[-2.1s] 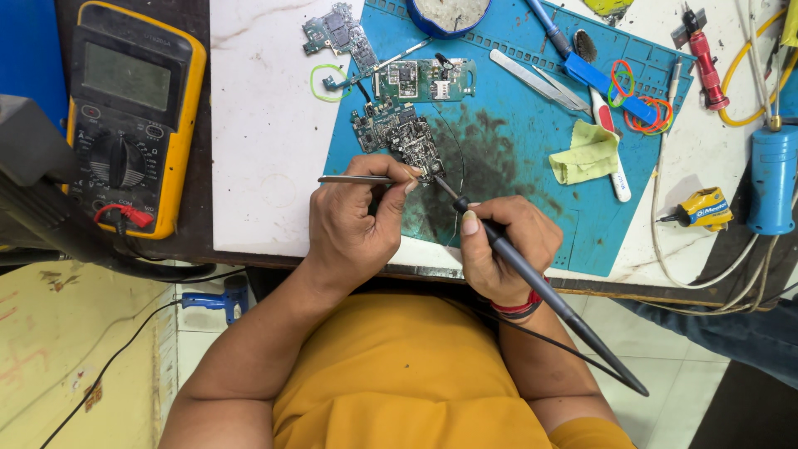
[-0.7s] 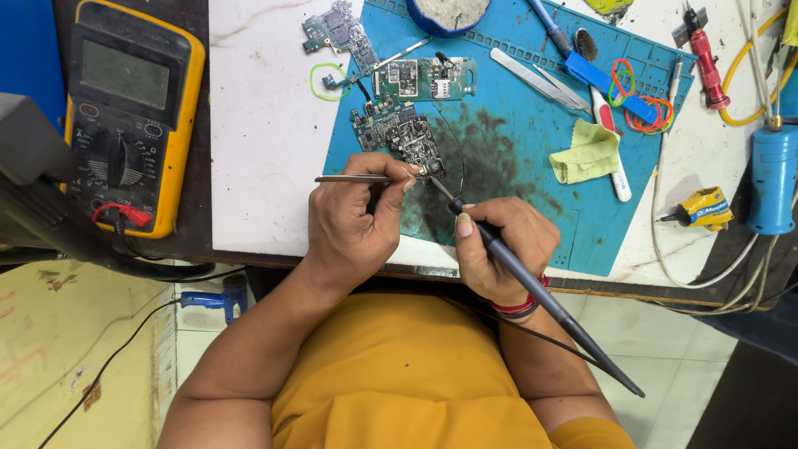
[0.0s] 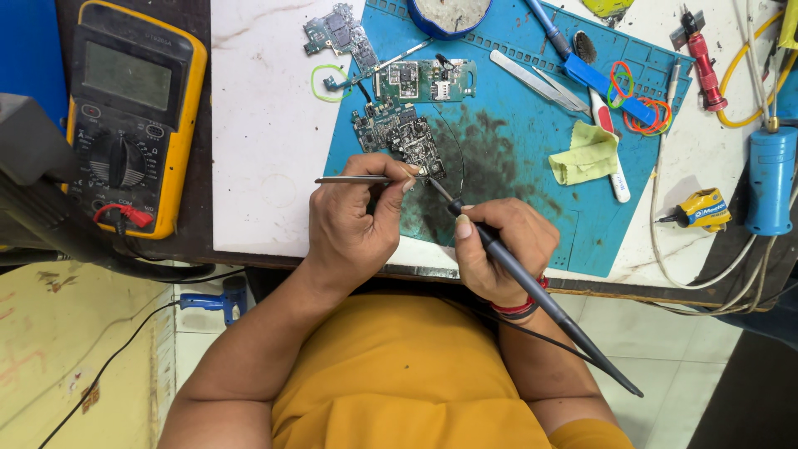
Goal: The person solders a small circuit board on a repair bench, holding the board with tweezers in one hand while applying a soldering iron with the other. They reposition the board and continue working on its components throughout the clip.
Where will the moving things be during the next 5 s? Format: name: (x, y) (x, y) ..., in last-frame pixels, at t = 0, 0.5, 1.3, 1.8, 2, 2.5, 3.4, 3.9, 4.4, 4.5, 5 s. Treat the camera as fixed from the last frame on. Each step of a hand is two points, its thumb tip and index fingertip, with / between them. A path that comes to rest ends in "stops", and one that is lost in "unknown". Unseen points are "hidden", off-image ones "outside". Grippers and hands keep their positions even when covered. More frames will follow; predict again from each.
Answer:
dark blue soldering iron: (519, 271) (518, 271) (492, 242) (467, 229) (458, 221) (479, 221) (534, 257) (534, 257) (529, 256) stops
slim metal tweezers: (363, 180) (363, 180) (338, 177) (326, 176) (323, 179) (325, 179) (368, 198) stops
small black circuit board: (415, 148) (415, 148) (415, 148) (416, 169) (414, 173) (411, 187) (417, 188) stops
left hand: (408, 177)/(399, 172) (408, 179)/(398, 174) (390, 174)/(378, 166) (385, 176)/(367, 166) (384, 178)/(365, 167) (386, 176)/(371, 165) (415, 188)/(400, 185) stops
right hand: (463, 213)/(472, 215) (461, 213)/(471, 215) (459, 189)/(470, 172) (444, 200)/(441, 171) (419, 207)/(441, 163) (450, 192)/(470, 160) (477, 208)/(483, 206) stops

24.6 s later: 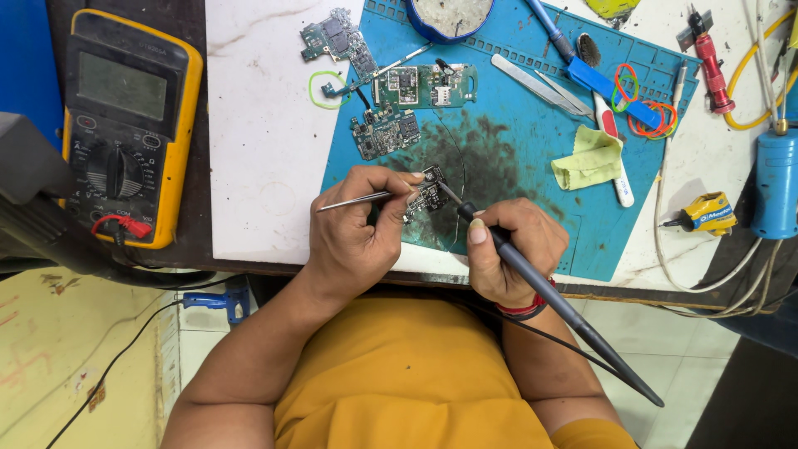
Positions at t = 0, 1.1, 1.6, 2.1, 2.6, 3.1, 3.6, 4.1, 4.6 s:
dark blue soldering iron: (527, 271) (467, 230) (459, 229) (534, 256) (540, 274) stops
small black circuit board: (423, 192) (422, 196) (421, 202) (423, 210) stops
right hand: (476, 215)/(486, 222) (448, 200)/(451, 179) (428, 220)/(442, 178) (492, 214)/(517, 184) (484, 226)/(492, 225) stops

